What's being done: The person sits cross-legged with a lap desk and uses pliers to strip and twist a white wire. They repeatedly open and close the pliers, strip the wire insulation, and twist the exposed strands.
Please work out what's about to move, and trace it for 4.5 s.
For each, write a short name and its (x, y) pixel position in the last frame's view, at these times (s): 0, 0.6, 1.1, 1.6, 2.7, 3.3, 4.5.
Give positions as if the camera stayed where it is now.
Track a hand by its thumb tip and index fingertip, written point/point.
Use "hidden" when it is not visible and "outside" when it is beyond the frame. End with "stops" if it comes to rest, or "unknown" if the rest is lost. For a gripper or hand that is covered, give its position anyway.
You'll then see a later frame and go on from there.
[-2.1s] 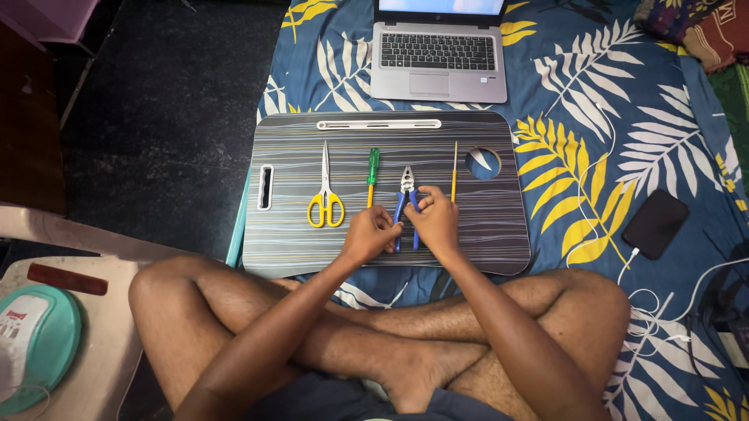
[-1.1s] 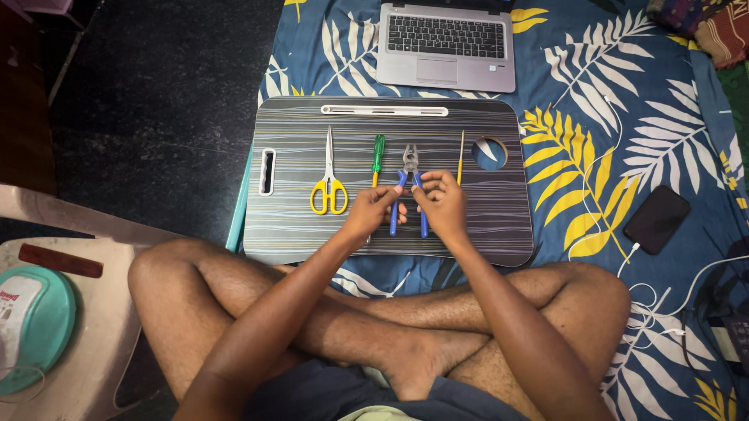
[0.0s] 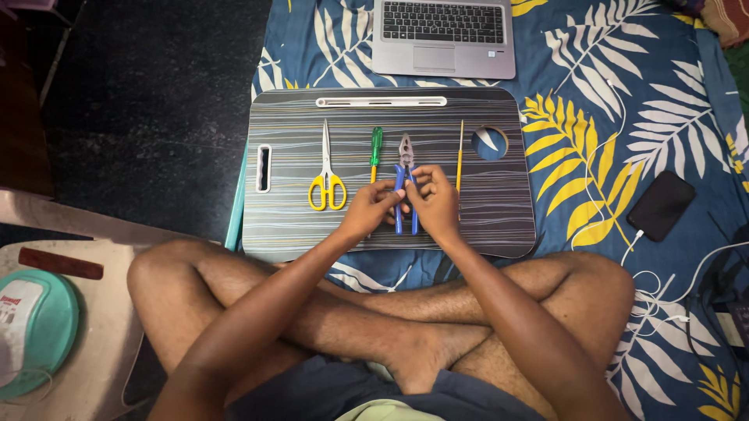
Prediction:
blue-handled pliers: (406, 174) (410, 169) (412, 170) (400, 181) (402, 184) (410, 177) (393, 187)
left hand: (401, 193)/(406, 185) (400, 194)/(399, 181) (404, 193)/(405, 182) (389, 178)/(395, 182) (390, 181)/(390, 183) (404, 199)/(402, 199) (389, 178)/(389, 183)
right hand: (407, 184)/(414, 174) (418, 178)/(429, 163) (415, 181)/(418, 170) (408, 185)/(400, 182) (411, 185)/(410, 192) (414, 183)/(412, 187) (399, 196)/(398, 200)

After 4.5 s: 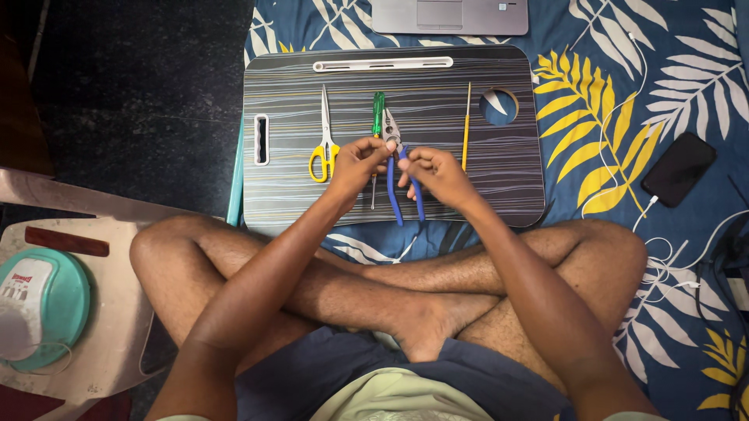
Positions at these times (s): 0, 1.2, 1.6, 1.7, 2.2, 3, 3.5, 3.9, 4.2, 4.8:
blue-handled pliers: (397, 154) (420, 138) (421, 137) (421, 137) (423, 135) (421, 139) (413, 146) (408, 144) (412, 150) (418, 151)
left hand: (391, 145)/(392, 150) (405, 166)/(404, 166) (407, 168)/(407, 166) (405, 165)/(405, 164) (401, 163)/(401, 161) (405, 167)/(405, 165) (408, 171)/(410, 172) (408, 167)/(414, 172) (412, 175)/(419, 178) (417, 176)/(423, 176)
right hand: (403, 164)/(402, 169) (424, 147)/(421, 155) (422, 145)/(421, 153) (427, 144)/(425, 151) (432, 140)/(429, 144) (425, 142)/(424, 149) (412, 149)/(413, 156) (431, 58)/(445, 37) (421, 49)/(437, 29) (418, 49)/(434, 29)

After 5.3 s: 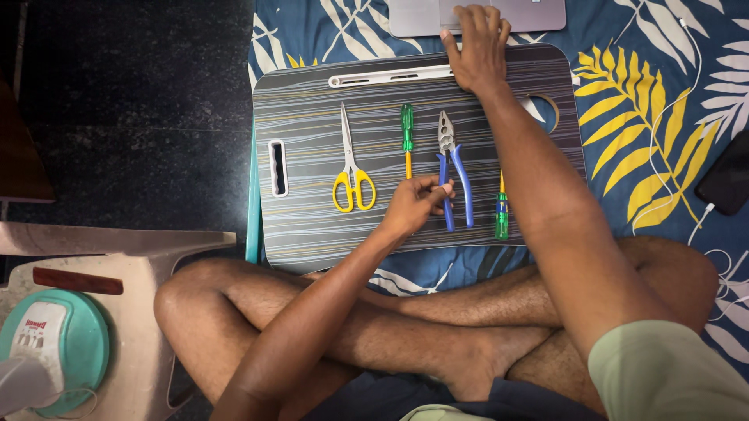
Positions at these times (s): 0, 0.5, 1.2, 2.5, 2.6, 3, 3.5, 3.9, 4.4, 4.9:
right hand: (443, 35)/(457, 12) (441, 42)/(444, 20) (447, 39)/(457, 6) (456, 31)/(467, 18) (457, 31)/(467, 18) (455, 31)/(467, 18) (450, 33)/(466, 17) (456, 29)/(474, 13) stops

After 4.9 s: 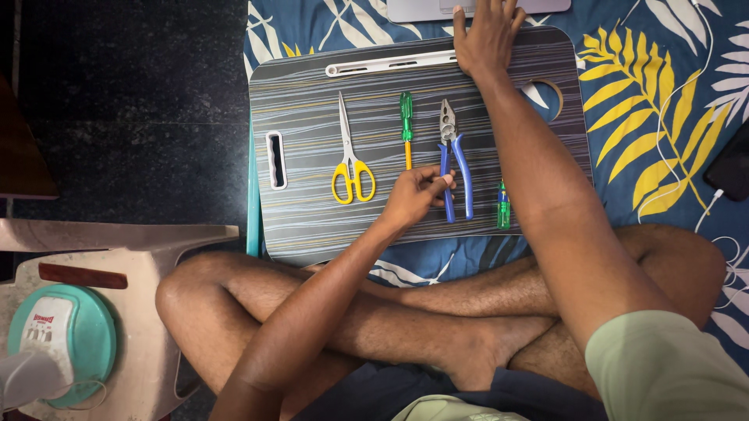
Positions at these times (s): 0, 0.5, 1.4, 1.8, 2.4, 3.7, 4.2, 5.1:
blue-handled pliers: (451, 147) (450, 148) (450, 147) (448, 145) (461, 151) (441, 196) (433, 185) (456, 158)
left hand: (449, 179)/(454, 174) (450, 178)/(454, 174) (449, 177)/(454, 173) (446, 175)/(451, 171) (443, 184)/(442, 174) (432, 191)/(440, 189) (425, 180)/(426, 180) (433, 193)/(437, 191)
right hand: (457, 9)/outside (458, 7)/outside (455, 8)/outside (467, 24)/(473, 18) (461, 170)/(456, 166) (437, 211)/(418, 210) (455, 185)/(438, 198) (467, 174)/(458, 179)

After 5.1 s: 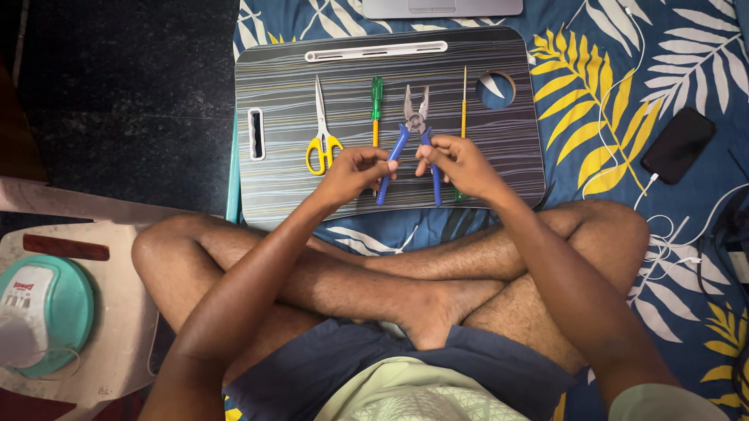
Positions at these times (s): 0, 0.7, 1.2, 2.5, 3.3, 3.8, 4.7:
blue-handled pliers: (414, 136) (417, 141) (413, 146) (399, 143) (405, 148) stops
right hand: (423, 150)/(418, 158) (417, 161)/(415, 165) (412, 162)/(398, 168) (409, 158)/(399, 157) (410, 170)/(417, 172) (422, 164)/(427, 155) (414, 171)/(422, 166)

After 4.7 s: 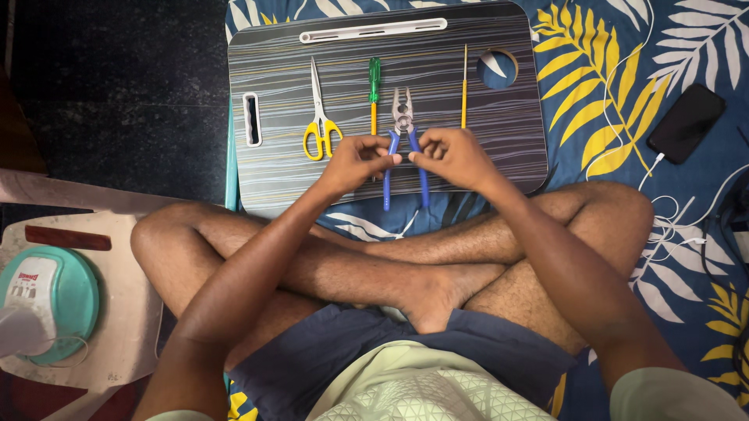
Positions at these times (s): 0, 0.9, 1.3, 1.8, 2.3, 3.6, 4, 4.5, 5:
blue-handled pliers: (404, 138) (399, 143) (389, 138) (393, 138) (393, 140) (398, 130) (397, 134) (389, 138) (387, 136)
left hand: (398, 159)/(396, 151) (392, 144)/(398, 148) (385, 139)/(385, 144) (384, 141)/(385, 139) (381, 137)/(384, 135) (378, 130)/(384, 122) (388, 139)/(394, 133) (386, 141)/(391, 138) (385, 140)/(387, 139)
right hand: (412, 159)/(421, 154) (399, 164)/(388, 167) (409, 146)/(403, 149) (414, 148)/(410, 143) (402, 154)/(396, 154) (419, 142)/(409, 142) (403, 150)/(388, 154) (399, 159)/(387, 150) (401, 163)/(396, 160)

